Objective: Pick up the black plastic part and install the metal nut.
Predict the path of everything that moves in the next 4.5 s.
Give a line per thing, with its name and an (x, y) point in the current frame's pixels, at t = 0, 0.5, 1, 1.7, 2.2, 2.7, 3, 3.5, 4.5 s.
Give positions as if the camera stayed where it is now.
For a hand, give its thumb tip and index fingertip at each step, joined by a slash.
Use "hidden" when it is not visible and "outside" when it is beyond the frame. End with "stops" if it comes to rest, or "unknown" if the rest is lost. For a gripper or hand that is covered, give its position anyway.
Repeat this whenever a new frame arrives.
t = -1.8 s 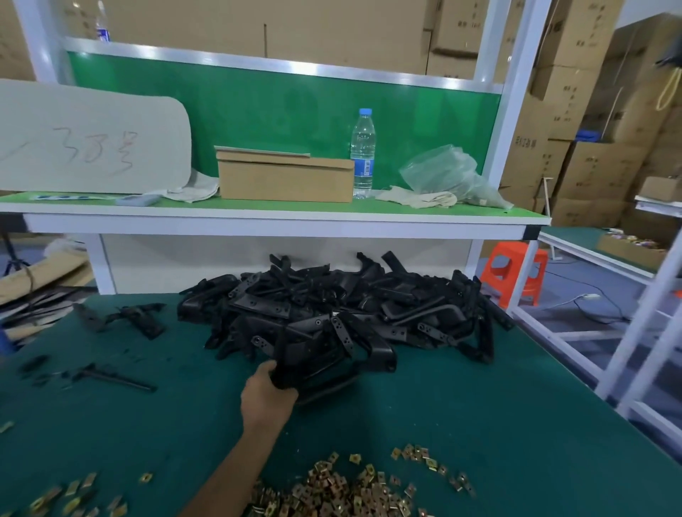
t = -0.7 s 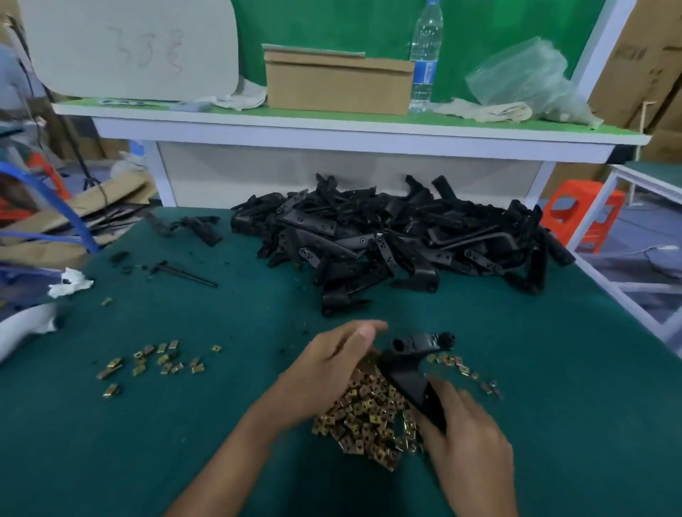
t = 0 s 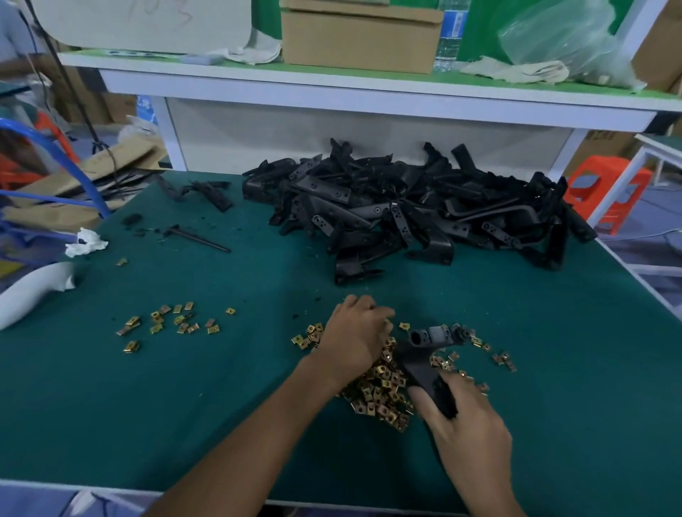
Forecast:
black plastic bracket: (420, 362) (417, 365) (416, 360) (394, 361) (388, 368) (390, 366) (391, 366) (401, 364) (385, 365)
brass clip nut: hidden (401, 317) (358, 335) (357, 325) (364, 343) (368, 348) stops
left hand: (388, 321)/(390, 309) (398, 314)/(398, 312) (362, 338)/(364, 340) (352, 325)/(365, 323) (360, 343)/(370, 340) (374, 368)/(380, 332) (373, 363)/(377, 336) (388, 350)/(390, 339) (364, 291)/(370, 291)
right hand: (413, 396)/(431, 381) (413, 396)/(425, 379) (393, 381)/(416, 363) (390, 385)/(406, 358) (384, 392)/(403, 364) (387, 389)/(404, 363) (388, 388)/(405, 363) (393, 384)/(409, 359) (384, 389)/(401, 368)

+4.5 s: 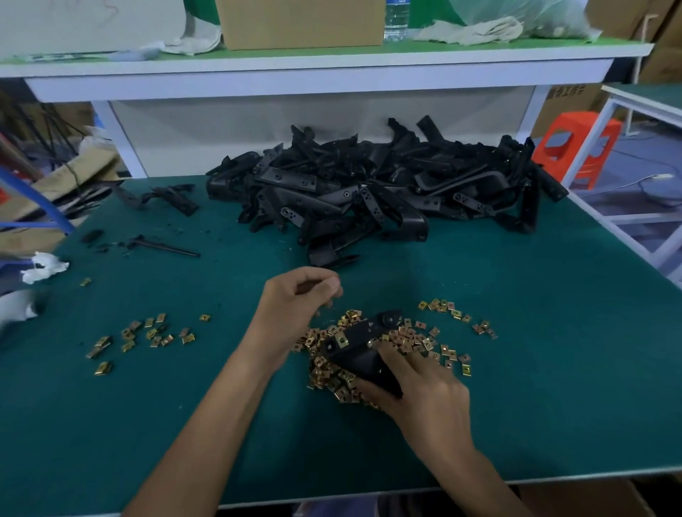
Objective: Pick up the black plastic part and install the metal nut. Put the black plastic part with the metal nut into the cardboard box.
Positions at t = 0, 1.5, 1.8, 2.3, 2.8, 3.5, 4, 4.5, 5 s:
black plastic bracket: (363, 351) (347, 363) (346, 364) (342, 373) (346, 375) (363, 359) (524, 435) outside hidden
brass clip nut: (341, 339) (323, 358) (323, 361) (313, 374) hidden hidden (507, 395) hidden hidden
brass clip nut: (335, 288) (352, 324) (354, 326) (345, 339) (351, 343) (360, 335) (553, 409) hidden hidden
left hand: (332, 280)/(339, 279) (346, 324)/(354, 322) (349, 328)/(355, 324) (340, 340)/(347, 340) (350, 350)/(356, 343) (367, 350)/(357, 334) (540, 425)/(513, 390) outside/(632, 475) (411, 341)/(414, 320)
right hand: (363, 376)/(381, 352) (350, 391)/(368, 357) (351, 392)/(369, 357) (345, 402)/(359, 364) (347, 398)/(361, 365) (355, 384)/(371, 353) (509, 474)/(544, 436) outside (447, 407)/(449, 391)

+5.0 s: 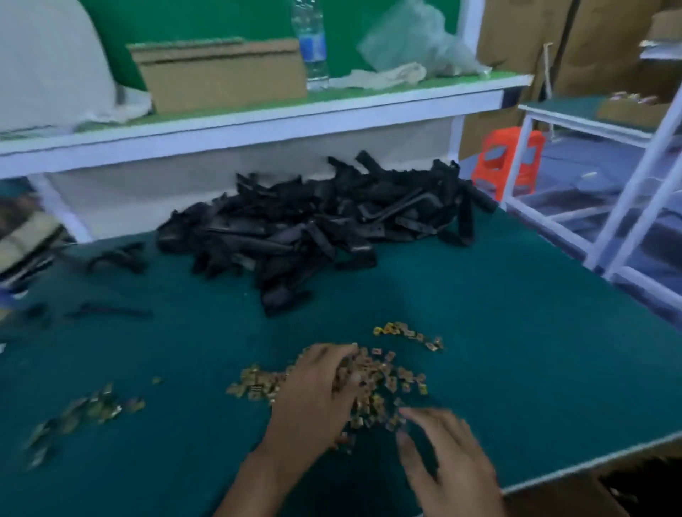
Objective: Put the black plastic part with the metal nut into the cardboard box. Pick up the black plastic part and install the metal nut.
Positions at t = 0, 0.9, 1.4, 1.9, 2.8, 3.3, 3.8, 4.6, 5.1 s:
black plastic bracket: (286, 294) (245, 283) (355, 436) (366, 413) (325, 400) (319, 409) (322, 406) (327, 395) (325, 398)
brass clip nut: hidden hidden hidden hidden (272, 368) (289, 391) (285, 400) (309, 376) (305, 380)
left hand: (358, 370)/(360, 347) (225, 291)/(221, 284) (310, 432)/(340, 433) (346, 336)/(343, 327) (274, 375)/(275, 365) (285, 395)/(289, 388) (298, 416)/(289, 388) (280, 362)/(280, 350) (280, 357)/(284, 358)
right hand: (398, 431)/(398, 414) (361, 440)/(356, 429) (353, 439)/(374, 395) (352, 438)/(371, 401) (325, 434)/(340, 389) (318, 442)/(339, 399) (319, 442)/(339, 399) (325, 431)/(344, 397) (325, 432)/(345, 398)

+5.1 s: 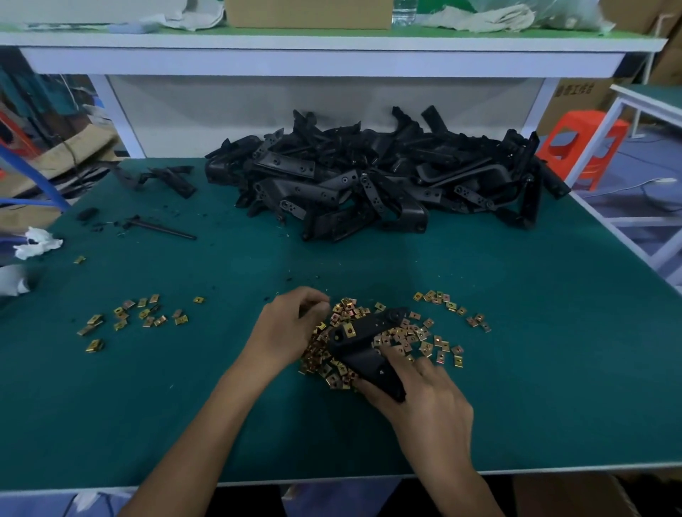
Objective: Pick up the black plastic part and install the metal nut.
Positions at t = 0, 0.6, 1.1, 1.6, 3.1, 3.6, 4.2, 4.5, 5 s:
black plastic bracket: (365, 350) (363, 351) (362, 351) (358, 355) (345, 365) (343, 366) (357, 368) (357, 366) (352, 366)
brass clip nut: (348, 329) (346, 332) (346, 333) (340, 337) (322, 356) (321, 356) (324, 348) (323, 351) hidden
brass clip nut: (325, 304) (319, 303) (319, 306) (330, 301) (347, 321) (348, 327) (350, 334) (352, 338) hidden
left hand: (325, 303)/(328, 304) (318, 305)/(323, 296) (318, 306)/(322, 303) (324, 298)/(332, 296) (343, 318)/(352, 323) (343, 323)/(352, 328) (362, 349)/(352, 324) (362, 348)/(353, 333) (350, 328)/(354, 342)
right hand: (363, 381)/(383, 354) (360, 383)/(381, 356) (360, 383)/(381, 357) (356, 386)/(379, 358) (349, 395)/(370, 362) stops

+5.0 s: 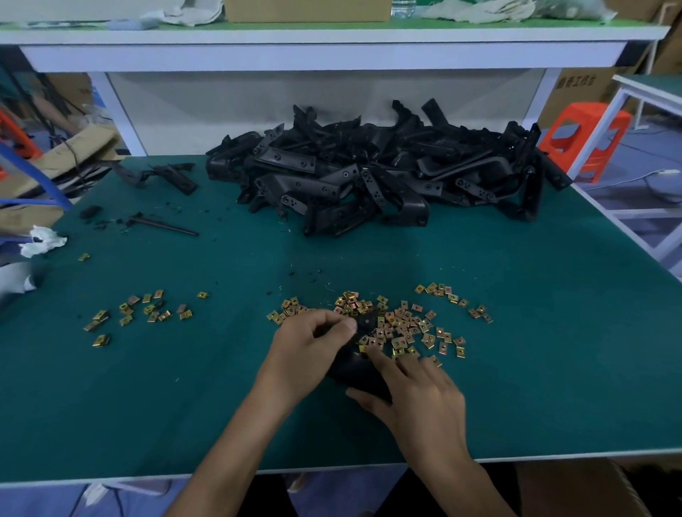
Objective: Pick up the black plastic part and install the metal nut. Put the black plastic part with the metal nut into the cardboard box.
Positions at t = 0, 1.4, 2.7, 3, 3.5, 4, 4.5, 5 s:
black plastic bracket: (355, 357) outside hidden hidden hidden hidden hidden hidden
black plastic bracket: hidden hidden (334, 180) (359, 280) (398, 335) (394, 336) (390, 338) (384, 337)
left hand: (352, 320)/(357, 334) (511, 456)/(532, 439) (312, 177)/(304, 192) (332, 227)/(326, 244) (357, 279)/(359, 283) (326, 292)/(337, 291) (327, 294)/(331, 291) (334, 307)/(352, 292)
right hand: (355, 387)/(374, 353) outside (430, 370)/(425, 375) (458, 366)/(487, 329) (387, 378)/(408, 327) (384, 380)/(399, 325) (382, 382)/(400, 328) (377, 381)/(399, 327)

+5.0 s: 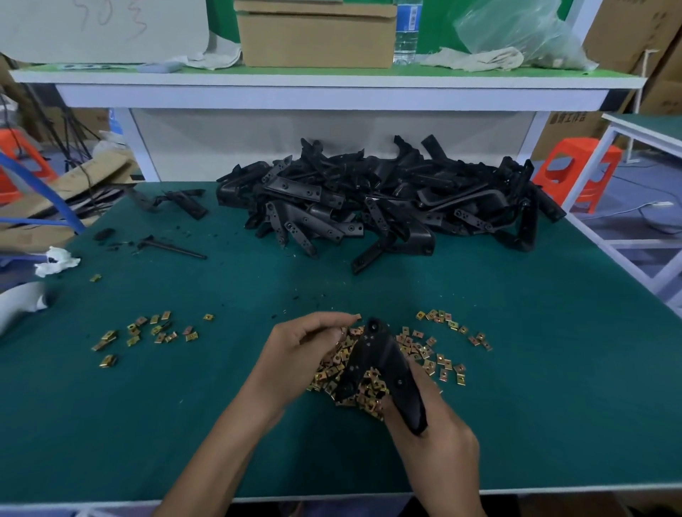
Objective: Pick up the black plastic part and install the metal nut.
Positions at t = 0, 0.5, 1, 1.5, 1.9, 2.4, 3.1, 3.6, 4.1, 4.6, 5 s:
black plastic bracket: (386, 362) (385, 364) (380, 368) (385, 363) (399, 357) (392, 359) (389, 364) (384, 366) (376, 372) (372, 376) (377, 372)
brass clip nut: (344, 330) (344, 357) (340, 373) (358, 371) (364, 361) (358, 363) (354, 369) (349, 373) (344, 385) (340, 388) (343, 383)
brass clip nut: hidden hidden hidden hidden hidden hidden (352, 330) (353, 333) (347, 344) (354, 352) (357, 349)
left hand: (338, 332)/(355, 318) (340, 360)/(349, 348) (343, 375)/(345, 347) (361, 368)/(369, 338) (352, 305)/(351, 319) (353, 306)/(363, 303) (348, 332)/(354, 325) (350, 335)/(354, 316) (348, 346)/(352, 319) (356, 354)/(367, 326) (358, 348)/(364, 328)
right hand: (379, 406)/(400, 353) (381, 406)/(399, 353) (375, 417)/(396, 357) (378, 408)/(401, 354) (384, 401)/(410, 348) (384, 403)/(406, 351) (383, 403)/(405, 351) (380, 407)/(402, 354) (374, 415)/(392, 360) (371, 416)/(386, 361) (378, 410)/(398, 356)

